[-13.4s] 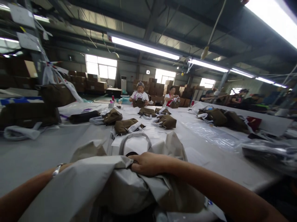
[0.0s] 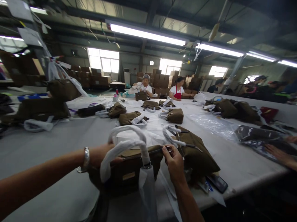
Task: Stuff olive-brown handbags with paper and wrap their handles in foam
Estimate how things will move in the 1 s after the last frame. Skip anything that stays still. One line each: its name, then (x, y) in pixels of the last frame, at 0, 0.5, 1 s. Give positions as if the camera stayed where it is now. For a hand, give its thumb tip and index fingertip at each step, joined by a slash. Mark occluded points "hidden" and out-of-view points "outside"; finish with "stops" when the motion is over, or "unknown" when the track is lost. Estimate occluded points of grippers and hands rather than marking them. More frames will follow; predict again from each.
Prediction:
left hand: (123, 161)/(114, 165) (111, 158)/(106, 163) (97, 145)/(91, 152)
right hand: (164, 148)/(163, 150) (160, 152)/(161, 154) (164, 156)/(164, 158)

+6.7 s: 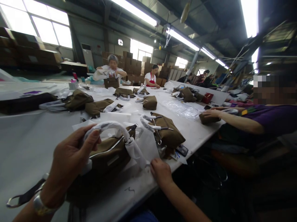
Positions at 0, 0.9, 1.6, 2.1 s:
olive-brown handbag with foam-wrapped handles: (100, 163) (100, 170) (91, 180) (92, 175)
small white plastic tag: hidden hidden (118, 169) (104, 143)
left hand: (100, 132)/(98, 128) (96, 134)/(96, 138) (98, 141)/(101, 142) (95, 124)/(97, 125)
right hand: (154, 165)/(151, 167) (160, 171)/(157, 173) (95, 144)/(97, 150) (106, 145)/(101, 132)

